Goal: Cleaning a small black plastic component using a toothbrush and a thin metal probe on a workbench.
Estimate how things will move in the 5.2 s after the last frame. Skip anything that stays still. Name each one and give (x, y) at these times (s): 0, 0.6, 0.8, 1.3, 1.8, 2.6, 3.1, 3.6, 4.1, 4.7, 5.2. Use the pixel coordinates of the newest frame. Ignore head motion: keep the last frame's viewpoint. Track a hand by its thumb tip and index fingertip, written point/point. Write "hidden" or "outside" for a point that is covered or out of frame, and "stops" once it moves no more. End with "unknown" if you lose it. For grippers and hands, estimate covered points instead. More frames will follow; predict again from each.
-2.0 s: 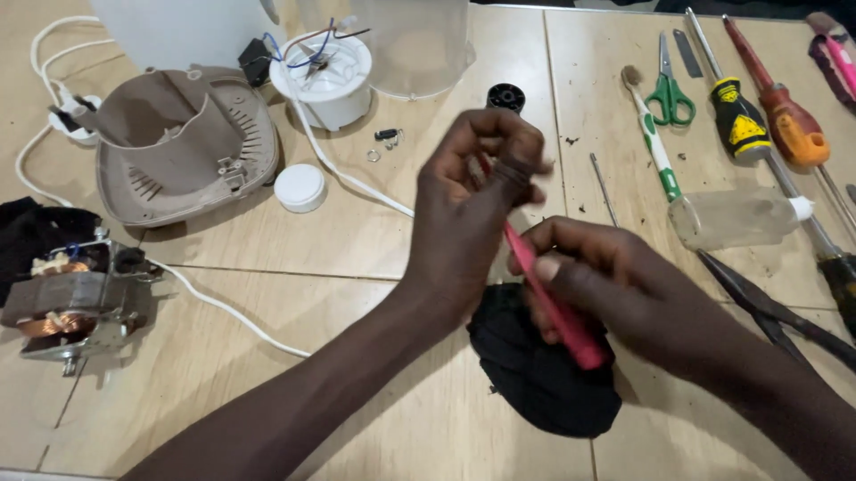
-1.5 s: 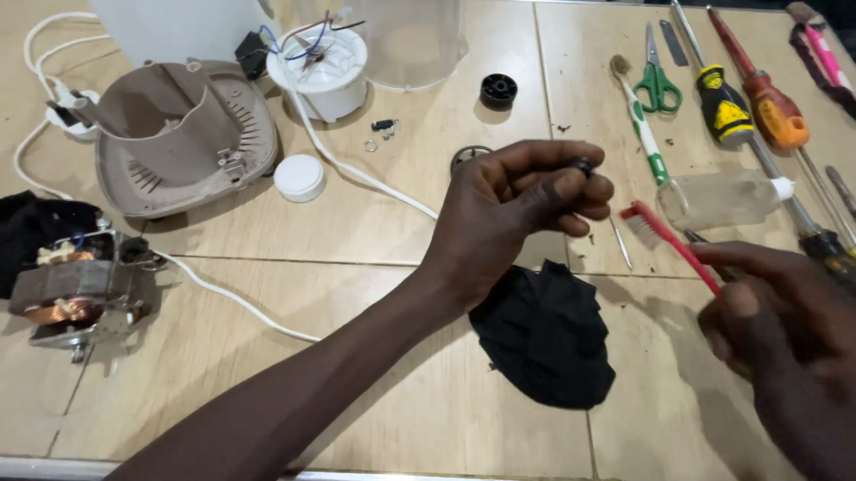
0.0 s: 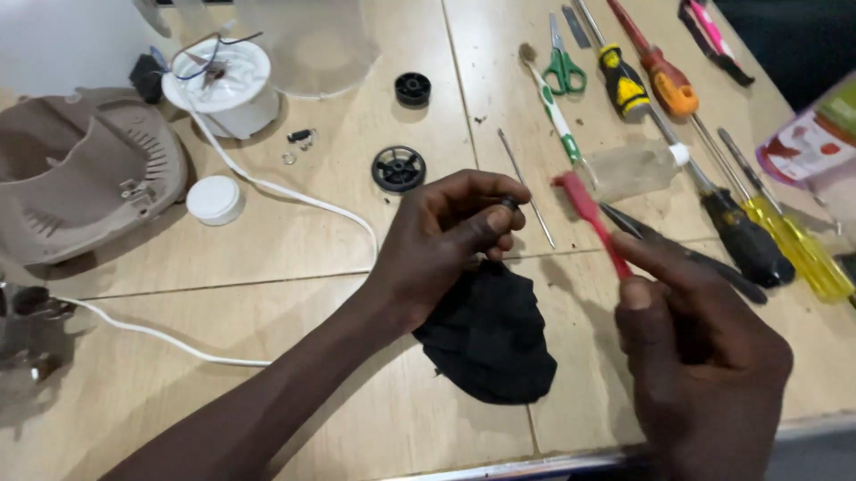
red toothbrush: (621, 266) (562, 278) (599, 288) (625, 271) (570, 256) (583, 271) (577, 271) (597, 283) (608, 286) (630, 288) (566, 264)
small black plastic component: (508, 204) (503, 201) (511, 205) (522, 214) (527, 229) (518, 202) (518, 208) (517, 214) (507, 210) stops
left hand: (512, 212)/(525, 200) (499, 202)/(523, 199) (512, 206)/(533, 196) (528, 225)/(548, 209) (526, 240)/(524, 223) (512, 211)/(524, 195) (520, 221)/(531, 221) (512, 220)/(527, 221) (499, 218)/(516, 211) (506, 224)/(505, 203) (523, 238)/(525, 215)
right hand: (632, 279)/(623, 244) (588, 312)/(565, 275) (616, 308)/(598, 268) (633, 277)/(629, 244) (582, 268)/(572, 235) (592, 280)/(587, 247) (590, 296)/(575, 258) (617, 306)/(596, 272) (636, 307)/(605, 274) (651, 309)/(636, 271) (584, 282)/(564, 246)

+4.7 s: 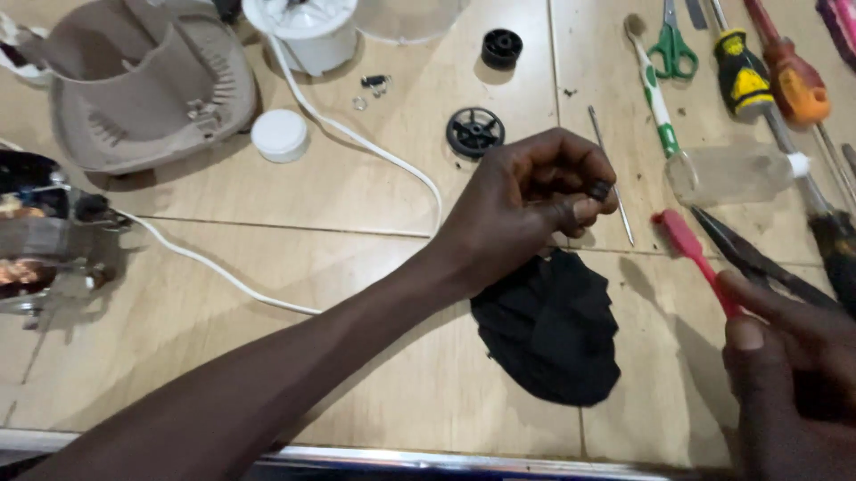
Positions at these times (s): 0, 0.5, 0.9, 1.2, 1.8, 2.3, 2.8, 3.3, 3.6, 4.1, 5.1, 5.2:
red toothbrush: (725, 299) (662, 261) (655, 253) (765, 286) (660, 260) (692, 277) (719, 274) (704, 287) (667, 244) (708, 261) (676, 264) (681, 263)
small black plastic component: (598, 190) (604, 192) (609, 194) (613, 196) (616, 198) (617, 200) (624, 193) (604, 173) (608, 179) (617, 190) (603, 178) (606, 177)
left hand: (601, 205)/(607, 181) (617, 224)/(627, 198) (611, 233)/(618, 203) (625, 214)/(619, 190) (627, 236)/(622, 212) (626, 223)/(624, 196) (619, 206)/(631, 180) (602, 182)/(608, 168) (616, 194)/(618, 188) (623, 214)/(598, 172) (607, 188)/(598, 173) (598, 187)/(590, 168)
right hand: (750, 328)/(735, 282) (680, 284)/(664, 240) (675, 276)/(658, 237) (790, 315)/(770, 272) (679, 275)/(668, 242) (707, 293)/(695, 262) (734, 284)/(729, 254) (721, 299)/(716, 268) (689, 260)/(672, 222) (723, 271)/(720, 234) (693, 279)/(678, 243) (696, 272)/(678, 236)

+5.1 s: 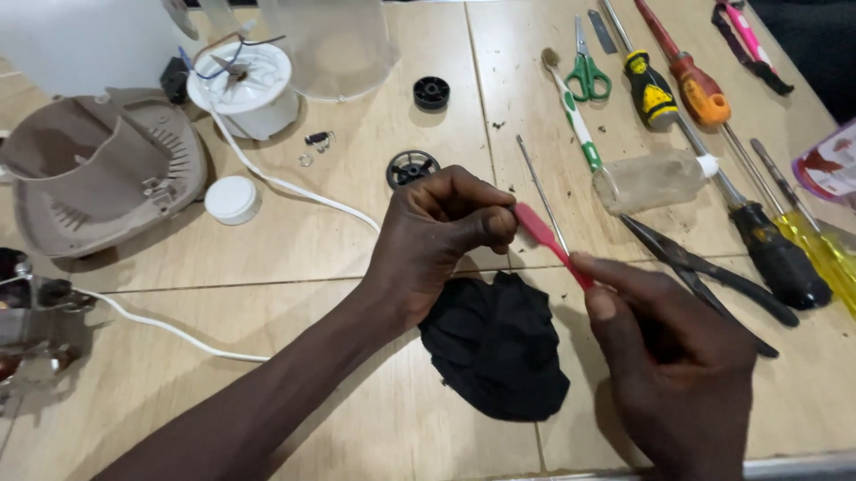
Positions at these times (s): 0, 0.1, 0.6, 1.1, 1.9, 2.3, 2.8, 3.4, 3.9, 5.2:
red toothbrush: (583, 279) (588, 278) (587, 271) (582, 274) (582, 269) (606, 267) (620, 267) (611, 271) (638, 262) (412, 152)
small black plastic component: (508, 210) (512, 208) hidden hidden hidden (516, 220) (518, 205) (524, 215) (496, 154) (375, 71)
left hand: (511, 219)/(504, 206) (506, 218)/(499, 202) (518, 229)/(504, 215) (513, 226)/(505, 215) (513, 224)/(510, 208) (510, 223)/(509, 209) (510, 215)/(523, 191) (531, 235)/(502, 180) (507, 183)/(483, 140) (357, 69)/(381, 41)
right hand: (597, 291)/(583, 259) (597, 285)/(580, 254) (599, 285)/(584, 250) (592, 291)/(579, 258) (592, 288)/(579, 253) (608, 279)/(596, 245) (623, 281)/(613, 247) (622, 286)/(609, 253) (646, 267)/(641, 231) (533, 266)/(524, 267)

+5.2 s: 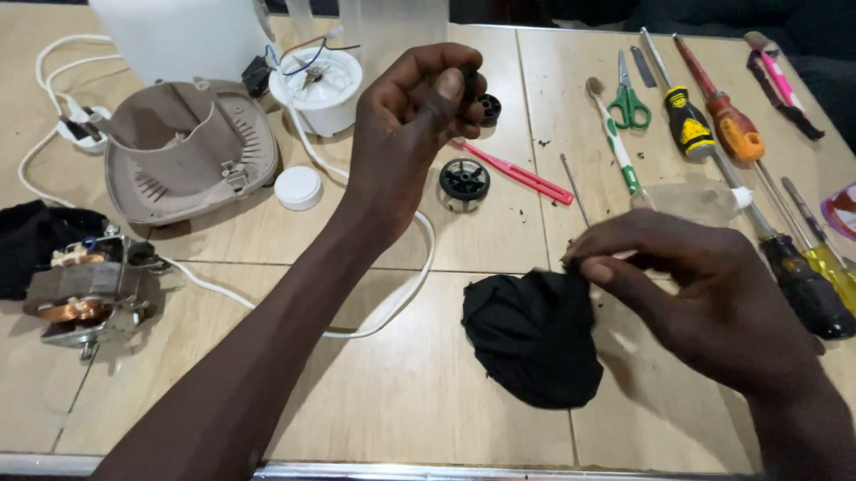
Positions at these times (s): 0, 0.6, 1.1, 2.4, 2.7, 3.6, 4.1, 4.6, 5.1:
small black plastic component: (468, 83) (543, 180) hidden hidden hidden hidden hidden hidden hidden
black cloth: (535, 337) (553, 280) (586, 305) (587, 304) (584, 307) (564, 298) (546, 280) (560, 291) (564, 286)
black round plastic coupler: (490, 110) (490, 110) (490, 110) (490, 110) (483, 108) (524, 72) stops
left hand: (457, 80)/(475, 58) (539, 180)/(541, 182) (589, 265)/(584, 258) (592, 284)/(586, 274) (594, 285)/(583, 274) (578, 242)/(576, 236) (517, 173)/(517, 173) (535, 260)/(538, 261) (532, 224)/(540, 211)
right hand: (586, 265)/(576, 266) (551, 183)/(555, 174) (571, 164)/(566, 147) (508, 72)/(491, 46) (499, 121)/(487, 96) (542, 71)/(542, 22) (529, 194)/(520, 178) (562, 173)/(562, 163) (571, 215)/(581, 205)

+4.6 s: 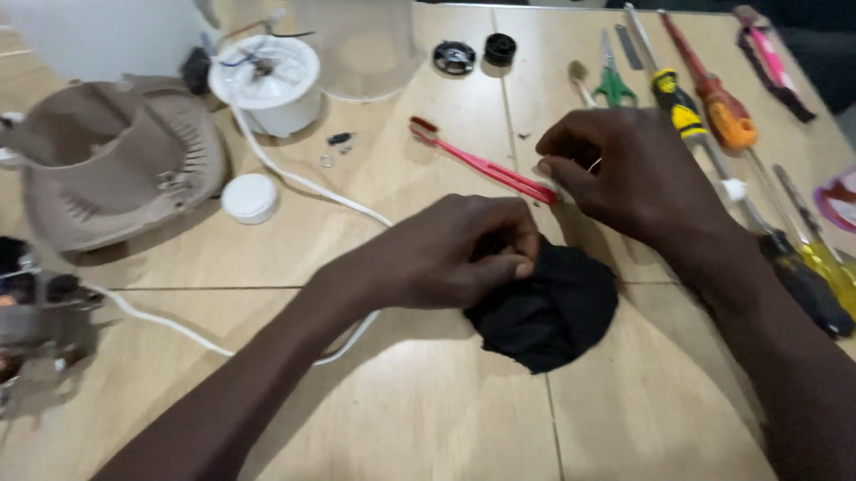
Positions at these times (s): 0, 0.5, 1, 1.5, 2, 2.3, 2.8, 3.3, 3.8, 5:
small black plastic component: hidden hidden (505, 198) (504, 199) (511, 205) (516, 209) (511, 215) (517, 214) (521, 209) hidden
thin metal probe: hidden hidden (544, 209) (541, 205) (544, 217) (570, 217) (547, 218) (560, 184) (543, 173) (538, 214)
left hand: (517, 269)/(522, 269) (514, 226)/(522, 211) (510, 205)/(513, 188) (506, 207)/(523, 186) (519, 221)/(517, 206) (519, 215)/(517, 203) (519, 226)/(517, 207) (523, 226)/(522, 205) (524, 222)/(521, 200) (516, 216)/(523, 200)
right hand: (545, 166)/(545, 154) (557, 210)/(567, 199) (585, 220)/(566, 205) (580, 213)/(558, 199) (578, 219)/(559, 208) (600, 213)/(584, 211) (585, 218)/(565, 213) (535, 238)/(535, 247) (575, 192)/(557, 213) (577, 219)/(550, 211)

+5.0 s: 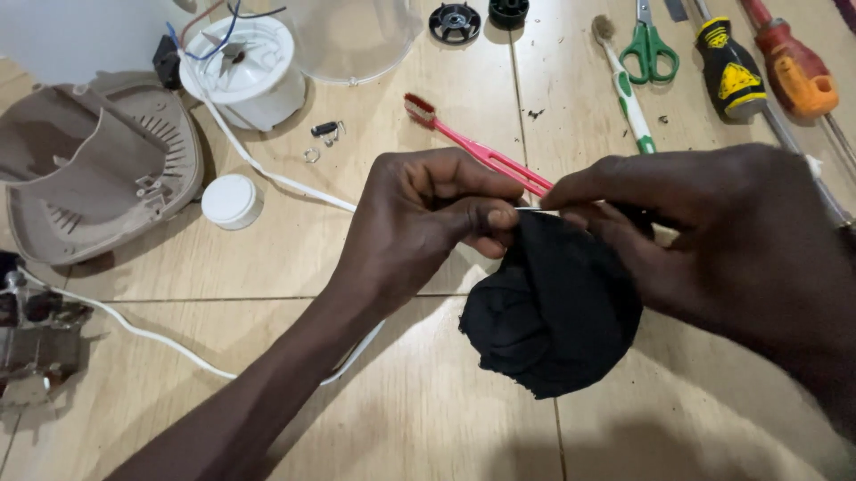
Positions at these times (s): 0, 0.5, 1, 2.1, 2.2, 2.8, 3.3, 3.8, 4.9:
small black plastic component: hidden (511, 181) (490, 206) (504, 182) (504, 178) (497, 179) (502, 179) (513, 194) (537, 204)
black cloth: (552, 307) (557, 300) (552, 307) (543, 290) (539, 290) (545, 292) (550, 290) (541, 302) (547, 289)
thin metal probe: (538, 210) (533, 187) (512, 210) (554, 186) (556, 178) (526, 184) hidden hidden hidden
left hand: (512, 211)/(521, 191) (522, 195)/(522, 179) (499, 189)/(505, 127) (499, 180)/(504, 172) (499, 183)/(505, 169) (504, 192)/(515, 169) (504, 191)/(519, 173) (504, 202)/(515, 188) (533, 220)/(532, 204)
right hand: (586, 215)/(552, 205) (564, 194)/(555, 189) (541, 215)/(514, 217) (583, 170)/(563, 177) (595, 170)/(568, 170) (615, 226)/(544, 181) (614, 161)/(582, 174) (553, 216)/(564, 227) (584, 170)/(589, 170)

